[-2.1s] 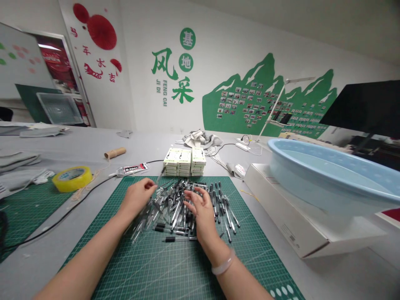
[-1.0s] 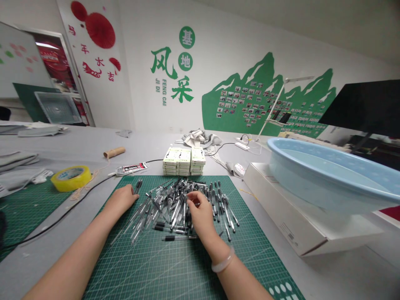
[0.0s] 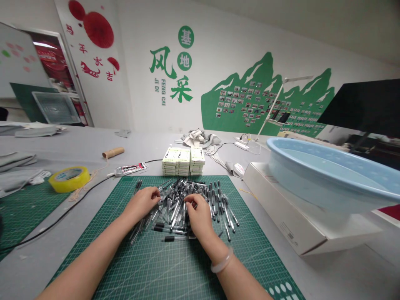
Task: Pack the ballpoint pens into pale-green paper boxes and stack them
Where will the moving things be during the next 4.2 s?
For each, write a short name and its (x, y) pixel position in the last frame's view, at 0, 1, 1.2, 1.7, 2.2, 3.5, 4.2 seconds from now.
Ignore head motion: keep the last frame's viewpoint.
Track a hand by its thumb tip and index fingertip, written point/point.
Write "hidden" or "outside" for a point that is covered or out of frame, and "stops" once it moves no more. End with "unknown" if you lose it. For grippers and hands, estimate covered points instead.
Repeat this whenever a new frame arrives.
clear pen with black cap: hidden hidden (175, 208) (185, 204) (194, 204) (188, 203) (191, 201)
thin clear pen refill: hidden hidden hidden hidden (176, 199) (171, 177) (175, 190)
left hand: (159, 198)/(159, 198) (180, 208)/(174, 210) (179, 207)/(173, 211) (185, 203)/(182, 209) (179, 198)/(176, 200) (171, 173)/(170, 174) (177, 190)/(178, 191)
right hand: (190, 205)/(185, 202) (193, 203)/(190, 194) (193, 203)/(190, 194) (188, 197)/(190, 194) (193, 194)/(193, 194) (186, 200)/(182, 194) (192, 195)/(188, 192)

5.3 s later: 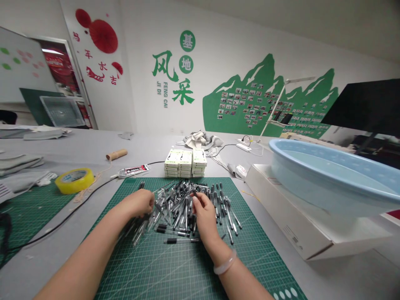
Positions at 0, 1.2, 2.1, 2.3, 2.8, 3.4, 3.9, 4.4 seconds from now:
left hand: (149, 211)/(151, 213) (172, 189)/(171, 189) (182, 192)/(181, 191) (183, 192)/(181, 191) (183, 193)/(184, 191) stops
right hand: (195, 197)/(192, 197) (186, 203)/(183, 200) (186, 204)/(182, 202) (186, 204)/(183, 201) (185, 203)/(185, 204) (185, 201)/(182, 206) (185, 201)/(182, 205) (183, 205)/(185, 206)

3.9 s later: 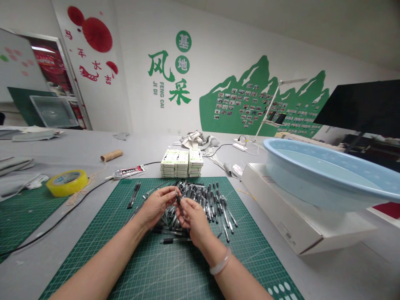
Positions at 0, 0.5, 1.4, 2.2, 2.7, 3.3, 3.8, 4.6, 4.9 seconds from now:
clear pen with black cap: (181, 204) (182, 204) (187, 207) (130, 195) stops
clear pen with black cap: hidden hidden hidden hidden hidden hidden (160, 199) (188, 206) (192, 196)
left hand: (177, 193)/(180, 193) (177, 193)/(180, 193) (188, 210)/(188, 212) (128, 196)/(129, 196) (140, 193)/(140, 194) (156, 206)/(155, 207) (160, 203)/(160, 201) (185, 210)/(181, 214) (149, 193)/(149, 195)
right hand: (181, 201)/(178, 205) (178, 204)/(181, 205) (190, 196)/(192, 194) (190, 199)/(191, 197) (190, 199)/(191, 197) (190, 199)/(190, 197) (189, 200)/(190, 197) (193, 193)/(189, 194) (191, 195)/(188, 191)

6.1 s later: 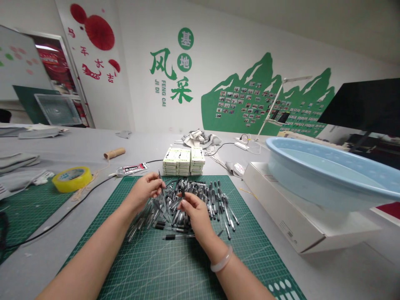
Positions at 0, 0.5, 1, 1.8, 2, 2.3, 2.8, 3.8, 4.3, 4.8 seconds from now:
clear pen with black cap: (185, 202) (183, 204) (179, 208) (190, 207) (187, 210) (185, 208) (180, 203) (187, 214) (185, 207) (125, 193)
left hand: (164, 182)/(162, 185) (172, 186)/(171, 185) (177, 189)/(177, 190) (156, 194)/(153, 196) (167, 195)/(165, 198) (178, 192)/(180, 192) (182, 190)/(180, 195) (147, 186)/(146, 188) (185, 207)/(184, 209) (128, 196)/(125, 197)
right hand: (183, 200)/(179, 195) (181, 201)/(176, 197) (177, 204)/(172, 205) (190, 194)/(185, 197) (185, 196)/(180, 201) (182, 199)/(178, 205) (179, 203)/(184, 205) (186, 195)/(180, 201) (194, 191)/(190, 191) (191, 196)/(191, 194)

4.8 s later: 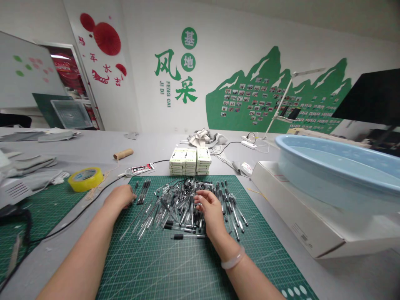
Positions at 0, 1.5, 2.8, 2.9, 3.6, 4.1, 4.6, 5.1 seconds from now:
clear pen with black cap: hidden hidden hidden hidden (193, 201) (191, 204) (185, 213) (184, 213)
left hand: (137, 195)/(134, 197) (163, 195)/(164, 196) (165, 198)/(160, 203) (165, 198)/(160, 203) (161, 189)/(157, 196) (161, 177)/(160, 181) (160, 175)/(159, 177) (171, 179)/(171, 180)
right hand: (199, 196)/(199, 194) (199, 197)/(198, 194) (201, 197)/(199, 194) (201, 197)/(200, 194) (192, 208)/(194, 204) (196, 209)/(195, 206) (192, 208)/(189, 208) (189, 209)/(187, 208)

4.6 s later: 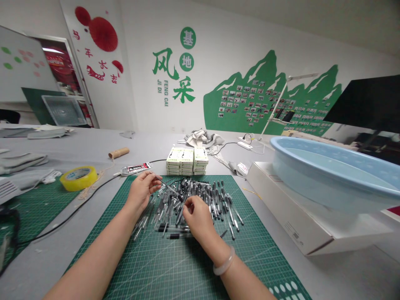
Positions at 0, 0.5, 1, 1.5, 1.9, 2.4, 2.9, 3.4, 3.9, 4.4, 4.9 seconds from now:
clear pen with black cap: (181, 212) (180, 213) (182, 209) (182, 210) (183, 210) (183, 209) (184, 206) (185, 202) stops
thin clear pen refill: (165, 185) (169, 187) (154, 190) hidden hidden hidden hidden hidden hidden hidden hidden
left hand: (157, 175)/(156, 176) (168, 178)/(168, 179) (150, 190)/(149, 192) (150, 191)/(150, 192) (155, 188)/(156, 187) (156, 189)/(157, 188) (177, 184)/(177, 180) (181, 188)/(180, 181) (182, 189)/(180, 182) stops
right hand: (188, 207)/(186, 208) (185, 208)/(184, 208) (184, 206)/(183, 203) (185, 206)/(184, 203) (185, 205)/(184, 203) (185, 205)/(184, 203) (185, 204)/(185, 202) (185, 204)/(184, 202) (185, 201)/(182, 201) stops

